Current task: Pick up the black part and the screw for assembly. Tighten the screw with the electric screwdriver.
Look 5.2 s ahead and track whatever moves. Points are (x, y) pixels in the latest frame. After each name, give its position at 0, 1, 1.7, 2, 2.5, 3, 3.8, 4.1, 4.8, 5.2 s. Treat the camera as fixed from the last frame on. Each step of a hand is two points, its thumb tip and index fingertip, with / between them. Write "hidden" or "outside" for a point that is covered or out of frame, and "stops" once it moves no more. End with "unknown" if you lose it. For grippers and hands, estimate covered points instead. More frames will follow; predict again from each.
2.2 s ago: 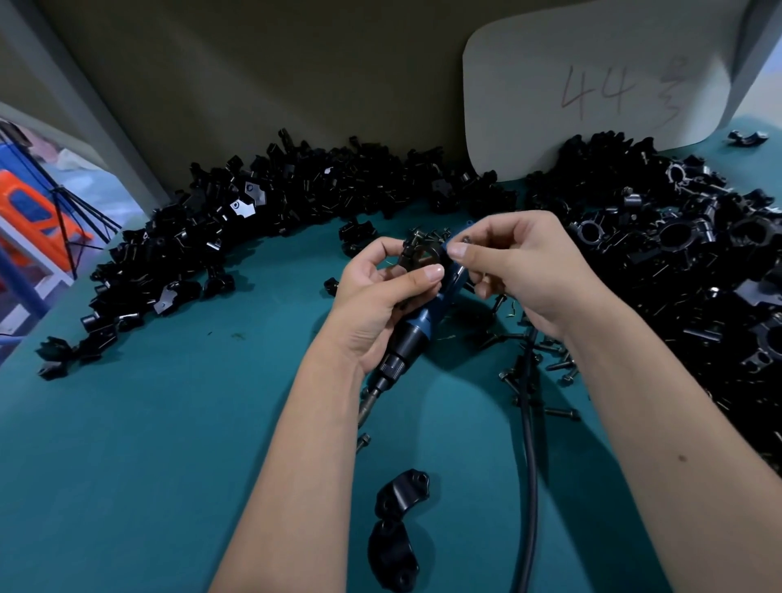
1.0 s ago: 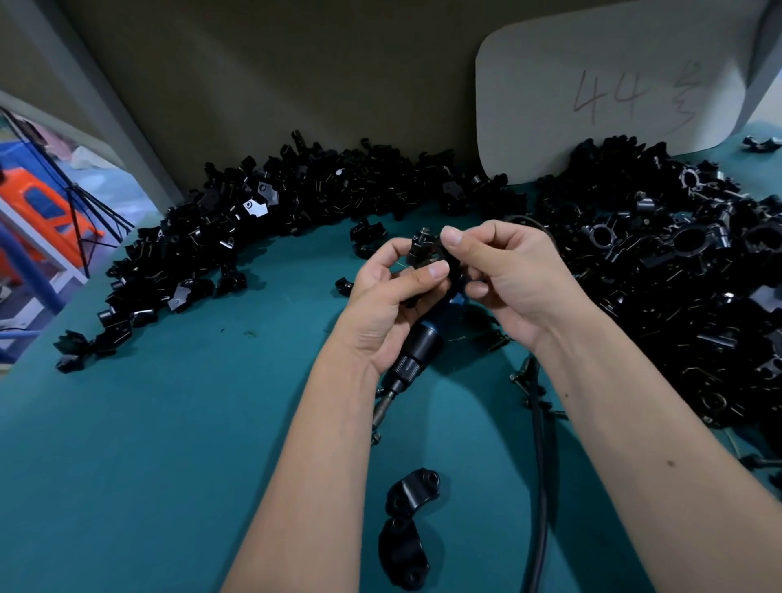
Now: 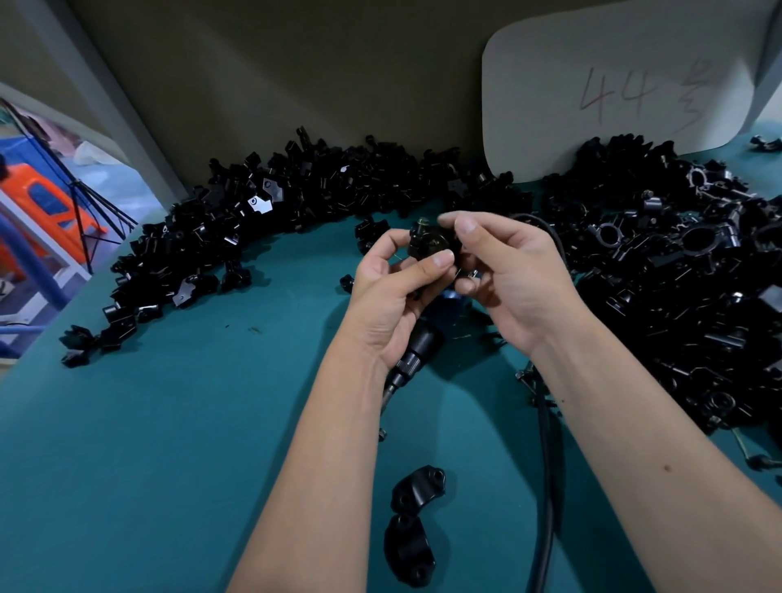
blue electric screwdriver: (436, 322) (436, 322) (436, 322) (436, 322) (436, 322) (430, 315) (571, 167) (566, 185) stops
black ring clamp with screws: (433, 245) (438, 245) (432, 245) (420, 239) (410, 241) (379, 259) (385, 291) (389, 302) (396, 311) (396, 310)
left hand: (452, 261)/(430, 244) (447, 254)/(433, 241) (452, 259)/(435, 247) (426, 236)/(418, 238) (420, 213)/(417, 246) (374, 245)/(372, 261) (387, 273)/(380, 286) (400, 285)/(386, 296) (411, 295)/(395, 305) (410, 295)/(397, 305)
right hand: (456, 222)/(445, 226) (451, 222)/(444, 218) (444, 214)/(456, 247) (440, 236)/(439, 215) (422, 257)/(427, 223) (404, 281)/(478, 254) (532, 129)/(558, 146) (562, 129)/(557, 160) (578, 116)/(566, 151) (573, 117)/(561, 152)

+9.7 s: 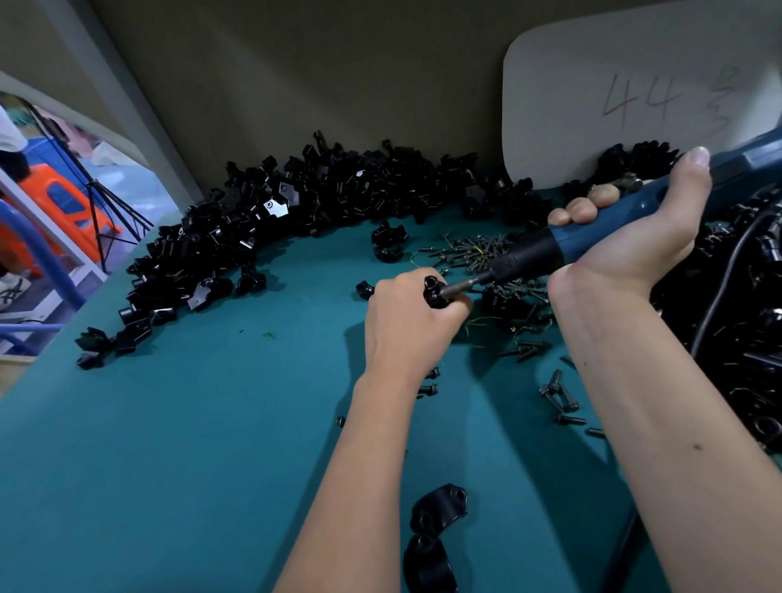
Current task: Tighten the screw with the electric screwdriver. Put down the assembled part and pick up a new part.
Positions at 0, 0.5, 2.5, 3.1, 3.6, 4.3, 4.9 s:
blue electric screwdriver: hidden hidden hidden (446, 329) (461, 344) stops
black ring clamp with screws: hidden hidden hidden (386, 275) (418, 255) (729, 227) hidden

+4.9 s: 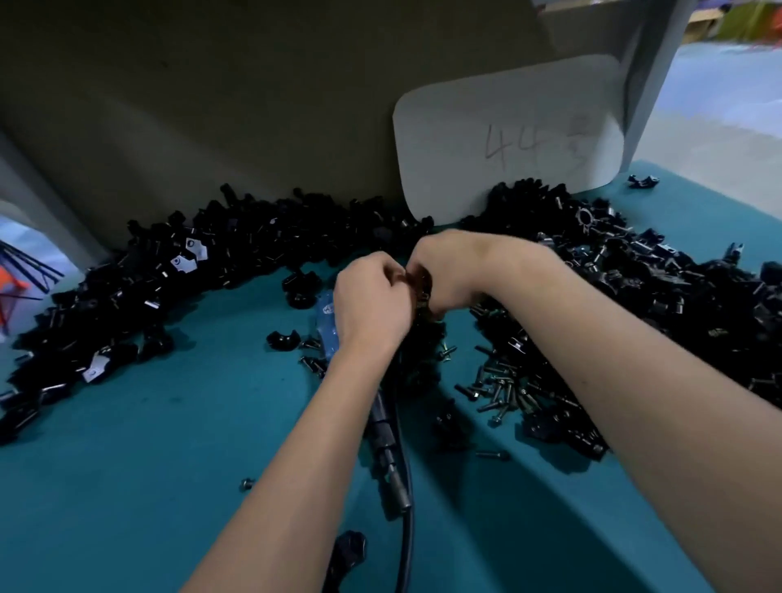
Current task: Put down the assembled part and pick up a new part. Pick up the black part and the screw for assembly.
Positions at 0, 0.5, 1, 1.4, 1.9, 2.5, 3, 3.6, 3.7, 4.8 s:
black clamp half: hidden hidden (272, 271) (319, 291) (332, 315) (335, 307) (335, 304) (318, 314) (314, 317) (329, 317)
black clamp half: hidden hidden (423, 283) (396, 273) (395, 280) (357, 302) (350, 298) (331, 303) (328, 306) (343, 305)
left hand: (391, 280)/(408, 279) (269, 303)/(265, 272) (273, 278)/(270, 272) (330, 307)/(303, 291) (342, 332)/(336, 291) (322, 304)/(297, 269) (345, 320)/(336, 291) (319, 318)/(320, 308) (317, 313)/(321, 306) (332, 301)/(332, 300)
right hand: (431, 311)/(430, 303) (397, 358)/(401, 331) (410, 292)/(424, 283) (402, 261)/(413, 273) (400, 267)/(387, 256) (360, 316)/(359, 273) (347, 310)/(352, 284) (328, 319)/(340, 297) (328, 321)/(335, 299) (471, 289)/(453, 289)

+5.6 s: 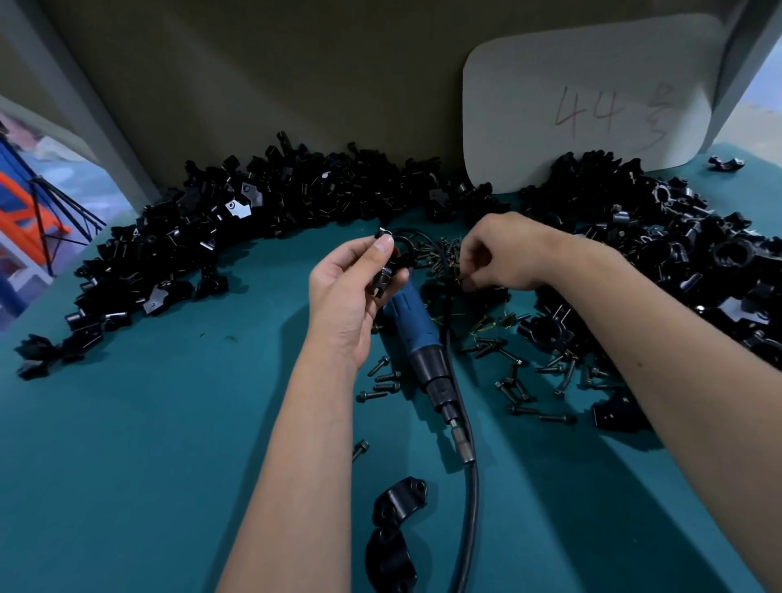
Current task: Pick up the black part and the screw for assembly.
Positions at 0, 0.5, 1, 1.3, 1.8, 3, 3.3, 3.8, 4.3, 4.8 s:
black clamp half: (384, 263) (380, 264) (369, 261) (378, 265) (416, 262) (390, 258) (392, 253) (405, 258) (413, 255) (405, 247)
black clamp half: (400, 253) (395, 254) (383, 250) (392, 253) (433, 258) (403, 251) (407, 249) (420, 253) (428, 252) (424, 246)
small dark screw: hidden hidden hidden hidden (436, 241) (381, 235) (386, 235) (398, 240) (411, 237) (399, 230)
small dark screw: hidden hidden hidden hidden hidden (457, 251) (449, 242) (428, 243) (436, 240) (440, 234)
left hand: (390, 245)/(394, 247) (385, 248)/(389, 249) (374, 244)/(374, 249) (384, 249)/(384, 252) (425, 261)/(416, 250) (394, 249)/(390, 253) (413, 259)/(395, 249) (424, 273)/(402, 253) (438, 273)/(420, 258) (431, 261)/(411, 248)
right hand: (465, 286)/(467, 280) (478, 302)/(482, 293) (432, 314)/(423, 293) (443, 270)/(443, 272) (444, 229)/(437, 242) (477, 262)/(452, 245) (446, 239)/(447, 224) (436, 244)/(434, 243) (441, 232)/(456, 254) (455, 225)/(430, 227)

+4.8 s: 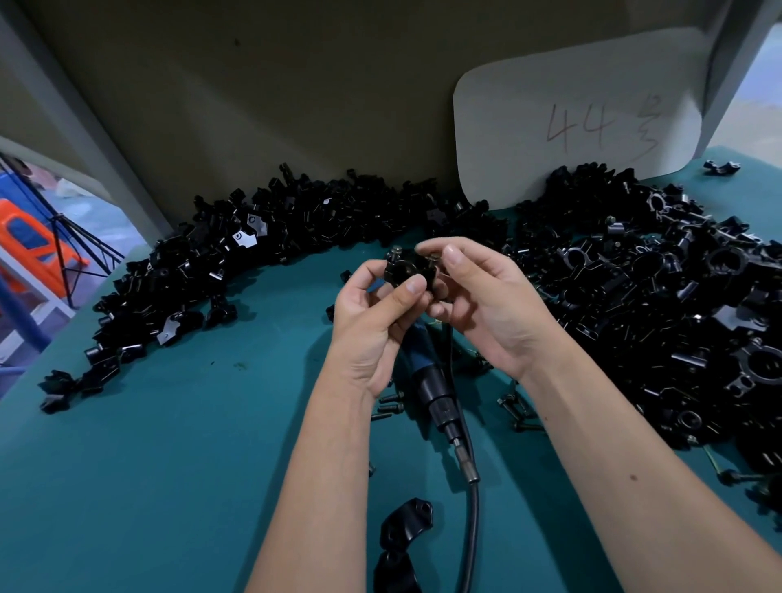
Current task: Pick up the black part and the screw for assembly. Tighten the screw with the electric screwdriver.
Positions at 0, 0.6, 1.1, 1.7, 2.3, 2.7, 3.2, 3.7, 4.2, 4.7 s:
blue electric screwdriver: (426, 363) (426, 363) (426, 363) (426, 363) (426, 363) (426, 363) (422, 358) (508, 243) (577, 225) (566, 230)
black clamp half: (401, 271) (401, 273) (409, 276) (417, 287) (387, 282) (380, 286) (323, 301) (372, 318) (397, 346) (406, 350)
black clamp half: (419, 269) (416, 269) (421, 272) (431, 277) (405, 284) (390, 281) (332, 295) (383, 314) (407, 344) (417, 350)
left hand: (426, 283)/(407, 271) (425, 288)/(404, 271) (437, 294)/(411, 275) (454, 294)/(432, 281) (406, 256)/(402, 288) (383, 259)/(394, 276) (316, 275)/(341, 296) (378, 295)/(373, 320) (412, 329)/(400, 334) (418, 331)/(411, 336)
right hand: (446, 249)/(423, 252) (426, 265)/(422, 261) (425, 260)/(441, 273) (434, 248)/(457, 284) (416, 272)/(408, 259) (395, 271)/(405, 292) (391, 335)/(423, 314) (537, 180)/(500, 218) (573, 155)/(576, 183) (551, 186)/(568, 195)

